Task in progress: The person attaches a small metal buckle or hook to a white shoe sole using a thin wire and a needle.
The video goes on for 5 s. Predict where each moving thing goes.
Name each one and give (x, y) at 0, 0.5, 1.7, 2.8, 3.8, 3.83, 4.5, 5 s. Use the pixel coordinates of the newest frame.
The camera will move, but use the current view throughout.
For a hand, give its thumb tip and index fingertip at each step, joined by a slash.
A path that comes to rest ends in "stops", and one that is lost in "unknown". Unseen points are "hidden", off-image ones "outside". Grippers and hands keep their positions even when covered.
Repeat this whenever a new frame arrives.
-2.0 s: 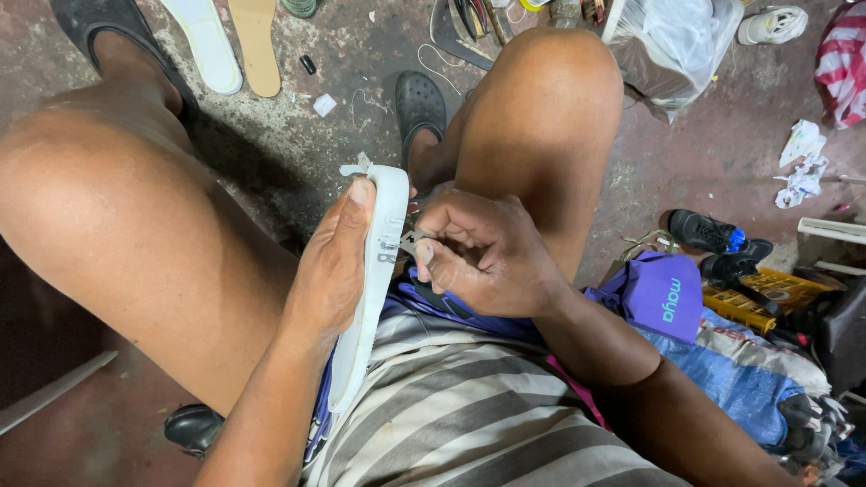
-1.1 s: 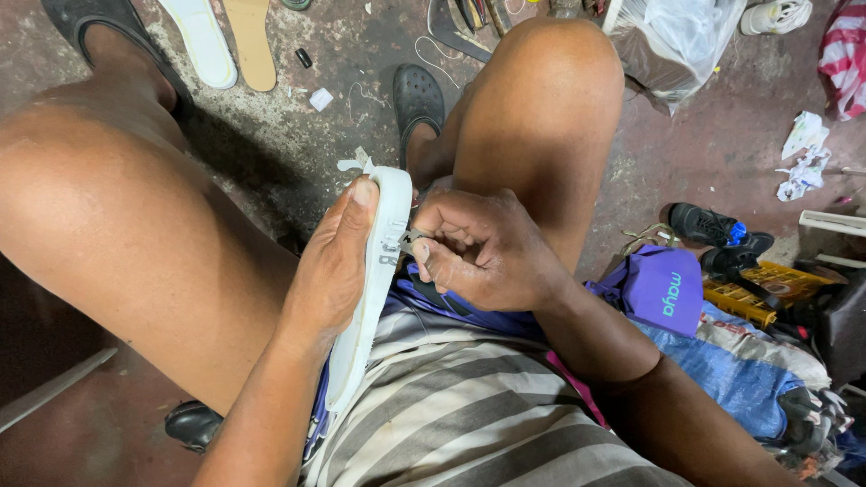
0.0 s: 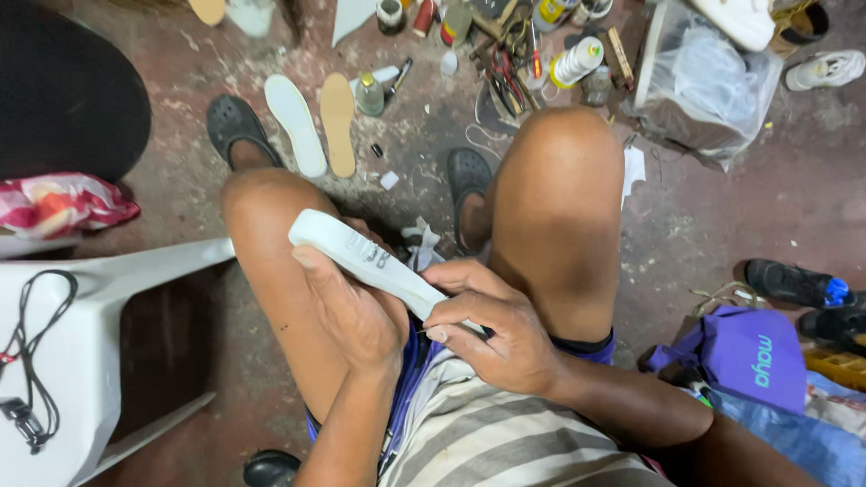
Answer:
white shoe sole: (403, 281) (474, 221) (464, 195) (458, 190) (454, 208) (452, 208) (432, 194) (434, 195)
razor blade: (428, 329) hidden (444, 193) (433, 197) hidden hidden (401, 268) (404, 267)
left hand: (294, 258)/(348, 228) (406, 285)/(365, 235) (394, 274)/(378, 264) (399, 265)/(383, 261) (406, 288)/(380, 275) (406, 289)/(380, 277) (400, 288)/(370, 279) (402, 289)/(370, 278)
right hand: (433, 333)/(429, 320) (533, 248)/(529, 227) (468, 227)/(468, 218) (457, 234)/(454, 220) (448, 282)/(447, 268) (449, 280)/(445, 266) (416, 277)/(413, 254) (419, 274)/(416, 254)

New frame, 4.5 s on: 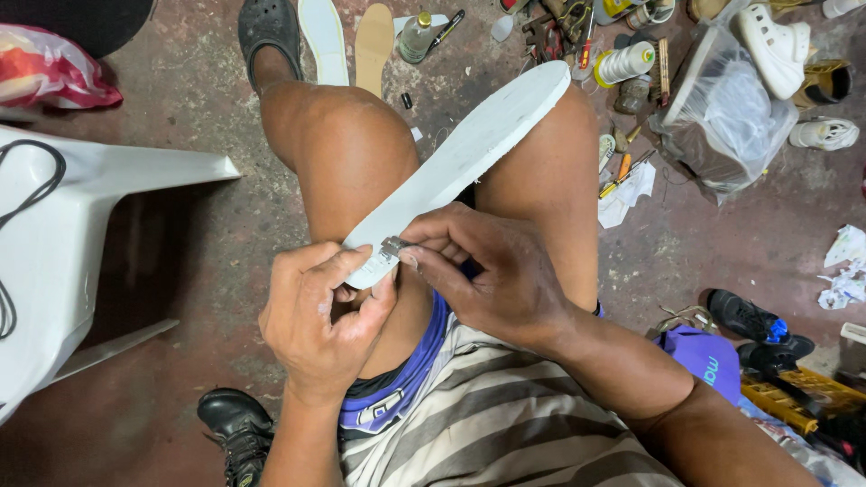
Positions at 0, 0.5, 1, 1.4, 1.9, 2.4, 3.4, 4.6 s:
left hand: (390, 267)/(359, 252) (391, 269)/(359, 251) (393, 265)/(362, 252) (394, 266)/(364, 249) (395, 267)/(368, 251) (394, 265)/(367, 248) (401, 265)/(375, 243) (403, 263)/(377, 241)

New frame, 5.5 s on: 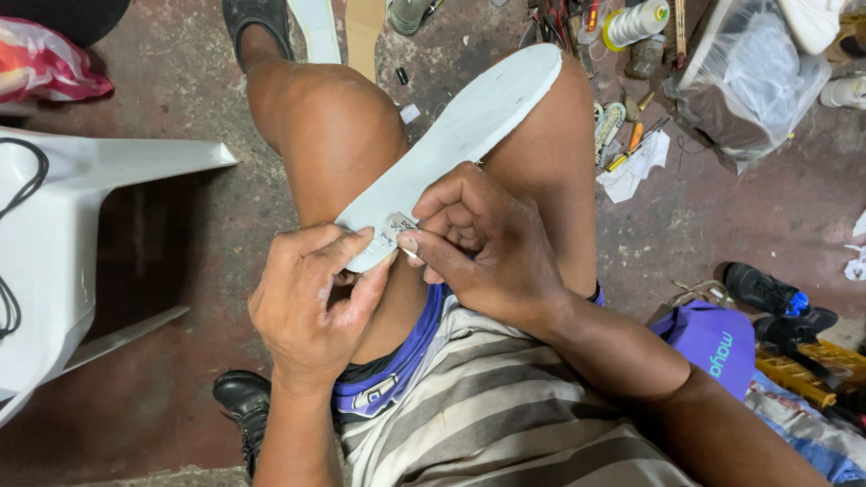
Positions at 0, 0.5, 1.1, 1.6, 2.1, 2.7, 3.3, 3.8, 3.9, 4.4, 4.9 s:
white shoe sole: (442, 154) (440, 150) (436, 148) (451, 172) (452, 166) (454, 161) (458, 165) (431, 85) (465, 77) (501, 61) (399, 167)
razor blade: (401, 227) (398, 225) (393, 223) (429, 140) (402, 148) (394, 148) (398, 152) (640, 53) outside outside outside
left hand: (391, 254)/(361, 235) (393, 253)/(363, 232) (391, 249)/(360, 231) (393, 255)/(358, 240) (367, 243)/(359, 227) (375, 233)/(356, 232) (347, 226)/(340, 221) (405, 234)/(357, 208) (439, 243)/(396, 226) (630, 270)/(565, 218) (591, 286)/(527, 236)
right hand: (409, 235)/(425, 213) (409, 238)/(423, 226) (406, 237)/(418, 230) (424, 148)/(446, 149) (402, 160)/(422, 151) (401, 166)/(418, 157) (405, 169)/(418, 160) (646, 70)/(699, 21) outside outside (293, 13)/outside

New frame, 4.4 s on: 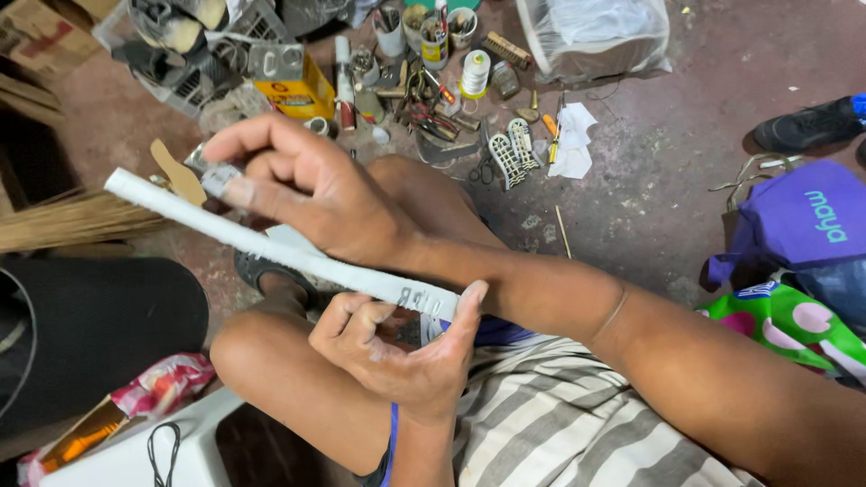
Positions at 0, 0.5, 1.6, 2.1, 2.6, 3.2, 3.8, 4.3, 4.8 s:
white shoe sole: (291, 257) (275, 335) (309, 357) (314, 361) (307, 375) (304, 371) stops
razor blade: (221, 180) (159, 302) (232, 371) (212, 343) (339, 284) (370, 307) (371, 305) (364, 308) (367, 311)
left hand: (481, 285)/(379, 297) (468, 311)/(368, 320) (397, 333)/(333, 338) (395, 333)/(337, 349) (373, 327)/(331, 339) (371, 323)/(331, 338) (366, 320)/(323, 337) stops
right hand: (236, 194)/(220, 162) (177, 318)/(134, 288) (234, 375)/(213, 359) (230, 339)/(201, 327) (355, 282)/(341, 262) (383, 311)/(364, 284) (384, 309)/(367, 284) (377, 312)/(361, 288) (378, 314)/(360, 290)

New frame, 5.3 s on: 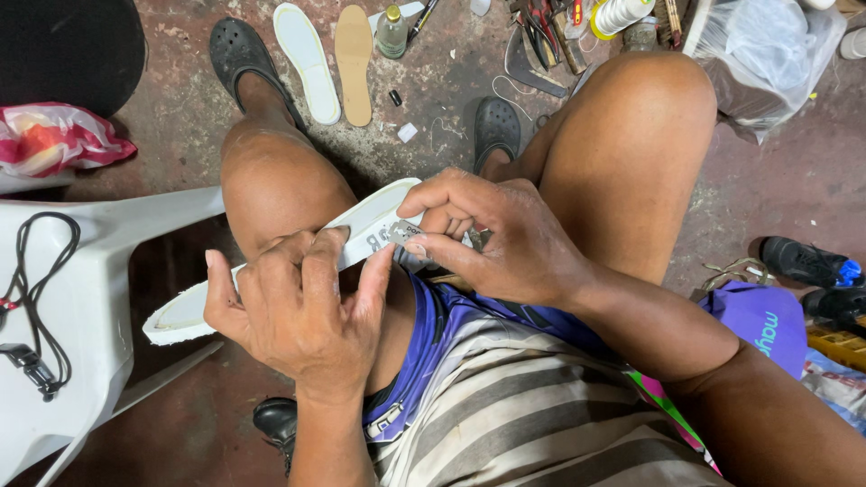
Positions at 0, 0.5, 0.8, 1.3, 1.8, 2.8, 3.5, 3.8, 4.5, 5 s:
right hand: (416, 247)/(411, 207) (413, 244)/(408, 205) (408, 245)/(408, 202) (408, 244)/(408, 214) (414, 242)/(407, 218) (409, 240)/(409, 211) (400, 239)/(408, 210) (401, 239)/(407, 213) (407, 235)/(409, 209) (403, 241)/(411, 215)

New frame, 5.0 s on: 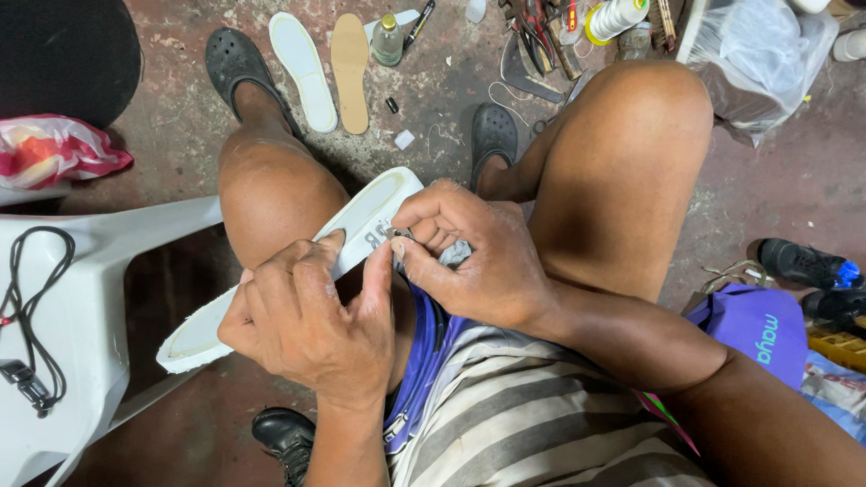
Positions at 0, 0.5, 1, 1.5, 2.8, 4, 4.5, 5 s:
white shoe sole: (295, 269) (295, 271) (292, 271) (292, 269) (287, 270) (418, 288) (396, 197) outside
razor blade: (398, 233) (397, 234) (393, 230) (395, 231) (391, 229) (447, 222) (560, 238) (482, 58)
left hand: (391, 236)/(334, 240) (392, 236)/(335, 243) (390, 233)/(336, 242) (386, 231)/(332, 242) (385, 230)/(331, 240) (408, 292)/(304, 196) (323, 197)/(265, 159) (329, 112)/(337, 79)
right hand: (398, 248)/(406, 222) (395, 248)/(402, 224) (397, 241)/(401, 218) (397, 242)/(401, 219) (394, 239)/(396, 217) (467, 238)/(441, 184) (566, 265)/(562, 220) (487, 102)/(503, 9)

